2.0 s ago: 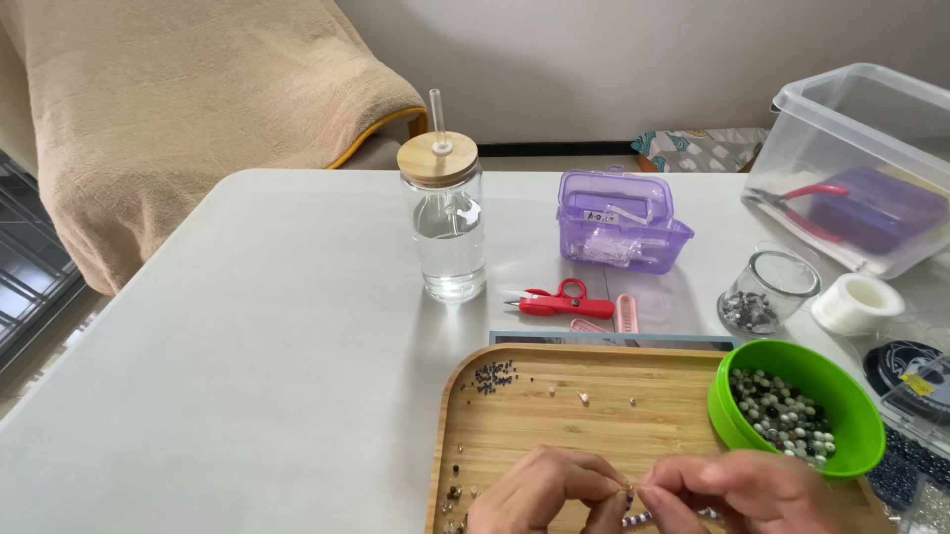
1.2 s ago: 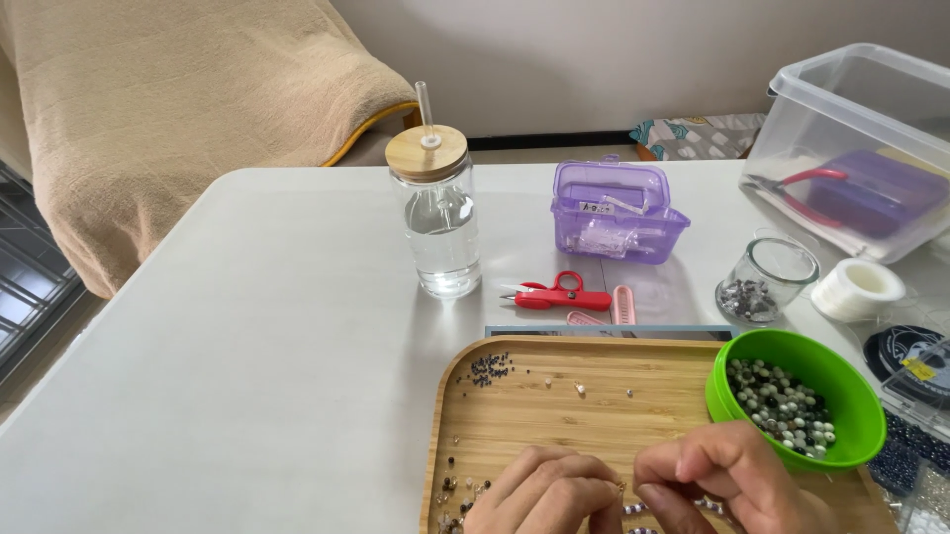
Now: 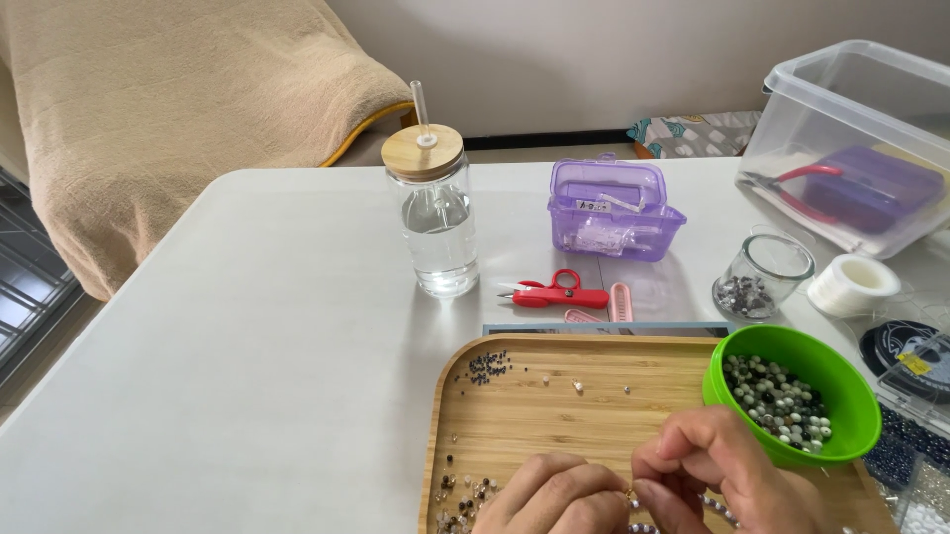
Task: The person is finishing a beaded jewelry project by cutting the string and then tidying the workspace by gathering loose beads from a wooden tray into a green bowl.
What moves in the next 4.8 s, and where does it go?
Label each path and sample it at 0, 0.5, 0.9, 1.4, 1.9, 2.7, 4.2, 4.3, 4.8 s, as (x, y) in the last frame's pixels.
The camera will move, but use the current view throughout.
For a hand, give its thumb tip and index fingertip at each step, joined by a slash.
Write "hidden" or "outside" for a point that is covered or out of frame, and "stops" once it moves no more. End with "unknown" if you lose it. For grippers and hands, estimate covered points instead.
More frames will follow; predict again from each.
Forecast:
purple and white beaded necklace: (638, 519) (634, 505) (629, 503) (631, 501) (629, 503) (615, 496) (638, 522) stops
left hand: (618, 472)/(621, 508) (603, 468)/(614, 499) (610, 467)/(615, 498) (613, 458)/(617, 492) (608, 462)/(615, 497) (603, 463)/(602, 485) (605, 469)/(618, 509) stops
right hand: (636, 484)/(657, 467) (648, 497)/(671, 457) (639, 491)/(672, 456) (633, 483)/(666, 466) (638, 485)/(681, 453) (618, 471)/(622, 473) (638, 472)/(643, 500) (645, 473)/(644, 488) (650, 487)/(646, 496)

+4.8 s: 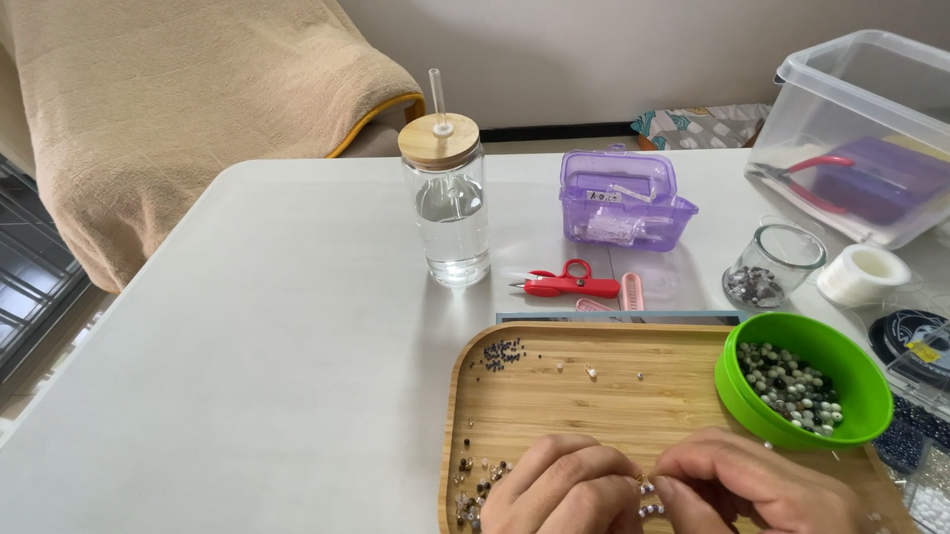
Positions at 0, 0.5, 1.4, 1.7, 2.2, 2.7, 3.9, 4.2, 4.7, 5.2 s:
purple and white beaded necklace: (650, 504) (642, 506) (651, 502) (653, 504) (655, 503) (663, 505) stops
left hand: (619, 454)/(631, 488) (622, 451)/(633, 485) (618, 451)/(634, 485) (629, 455)/(636, 490) (652, 460)/(641, 498) (640, 461)/(646, 498) (652, 467)/(656, 496) (636, 471)/(654, 497) (633, 469)/(655, 498) (653, 473)/(654, 495)
right hand: (661, 474)/(657, 483) (642, 488)/(638, 476) (665, 468)/(660, 464) (667, 471)/(655, 474) (669, 492)/(655, 477) (682, 452)/(668, 465) (683, 450)/(671, 463) (676, 458)/(663, 479) (679, 465)/(668, 489) (674, 466)/(660, 478)

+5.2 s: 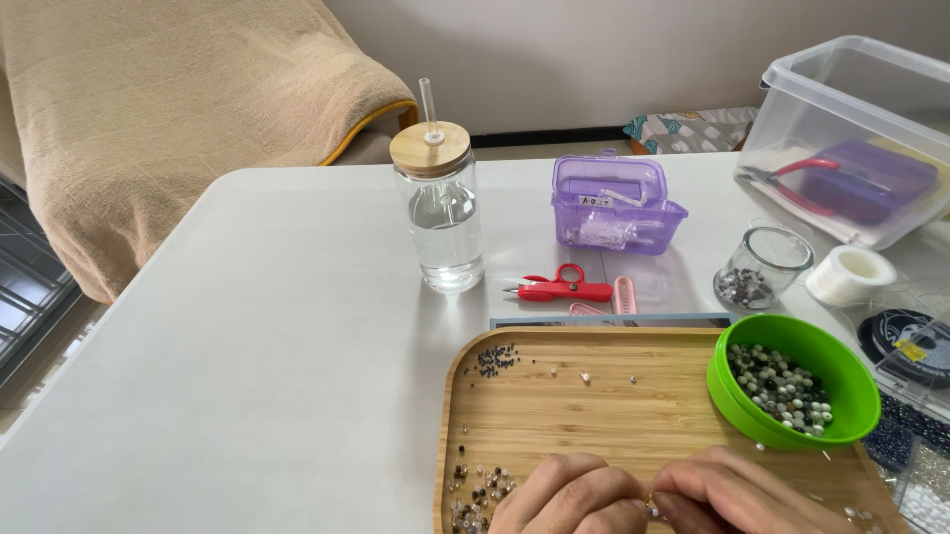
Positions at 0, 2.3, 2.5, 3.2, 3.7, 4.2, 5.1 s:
red thread snips: (563, 289) hidden hidden hidden (533, 296) (700, 348) outside
purple and white beaded necklace: (655, 512) hidden hidden (646, 494) (656, 485) (662, 489) outside
left hand: (640, 482)/(641, 504) (611, 491)/(617, 497) (613, 485)/(631, 488) (615, 470)/(609, 465) (562, 420)/(566, 415) (595, 456)/(588, 424) outside/(697, 496)

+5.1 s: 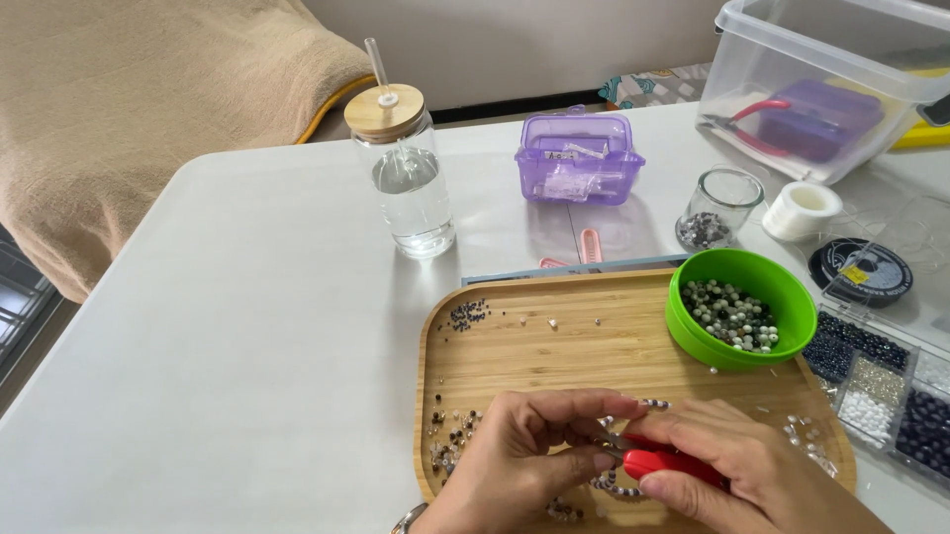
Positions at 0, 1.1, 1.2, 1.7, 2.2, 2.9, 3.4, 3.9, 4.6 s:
red thread snips: (661, 461) (661, 459) (662, 459) (673, 454) (866, 519) (901, 517) (839, 492) (768, 382) (693, 351)
purple and white beaded necklace: (616, 484) (617, 483) (618, 483) (621, 479) (654, 444) (641, 449) (673, 441) (651, 483) (642, 451)
left hand: (617, 463)/(642, 409) (622, 466)/(646, 411) (623, 466)/(646, 412) (618, 459)/(642, 401) (566, 402)/(568, 352) (508, 408)/(512, 380) (644, 491)/(642, 494) (628, 410)/(610, 415) (600, 409)/(589, 401)
right hand: (646, 484)/(623, 434) (647, 481)/(618, 431) (648, 482)/(620, 434) (667, 473)/(636, 425) (875, 530)/(870, 475) outside/(881, 481) (831, 524)/(826, 442) (712, 399)/(683, 336) (647, 360)/(632, 313)

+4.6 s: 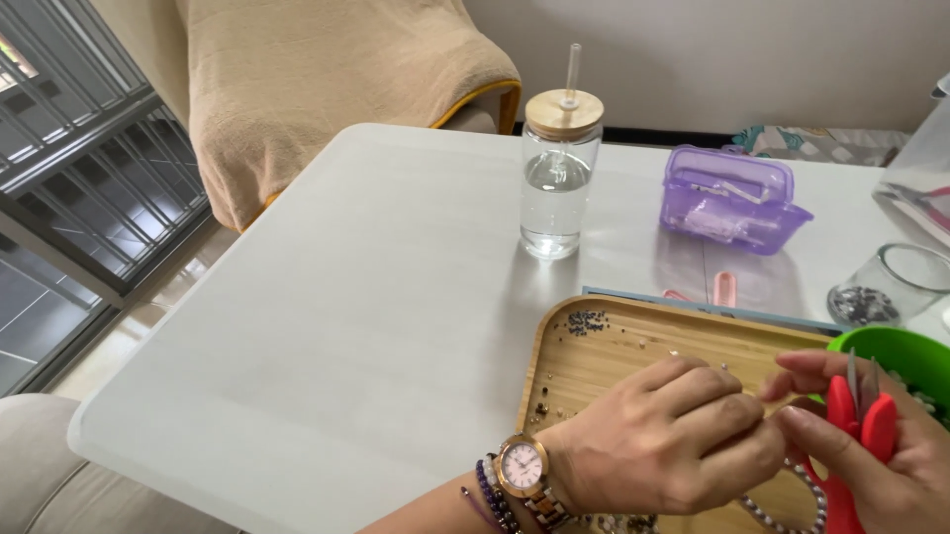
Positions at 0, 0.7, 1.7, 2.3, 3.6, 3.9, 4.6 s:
red thread snips: (857, 423) (871, 448) (788, 454) (748, 456) hidden hidden hidden
purple and white beaded necklace: (787, 504) (793, 493) (743, 459) (751, 469) (771, 475) (772, 480) (712, 496)
left hand: (786, 439)/(766, 430) (781, 414)/(768, 430) (742, 398)/(733, 396) (744, 418)/(746, 414) (759, 418)/(752, 404) (748, 398)/(737, 404) (653, 529)/(662, 531)
right hand: (795, 417)/(785, 365) (798, 431)/(790, 383) (761, 459)/(758, 453) (718, 459)/(719, 450) outside unknown

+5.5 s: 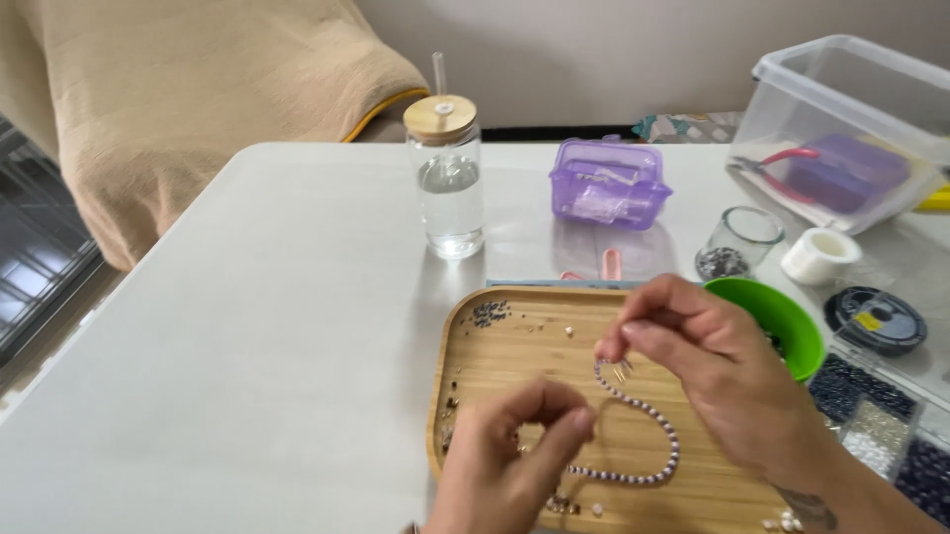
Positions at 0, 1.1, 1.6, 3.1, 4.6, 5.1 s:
purple and white beaded necklace: (641, 430) (612, 441) (605, 411) (611, 413) (653, 425) (625, 395)
left hand: (590, 413)/(590, 429) (575, 346)/(576, 341) (610, 372)/(608, 368) (599, 380)/(614, 373) (609, 397)/(618, 339) (512, 344)/(529, 326)
right hand: (618, 334)/(611, 335) (656, 406)/(650, 401) (618, 388)/(619, 370) (629, 386)/(642, 391) (706, 368)/(678, 333) (722, 365)/(716, 380)

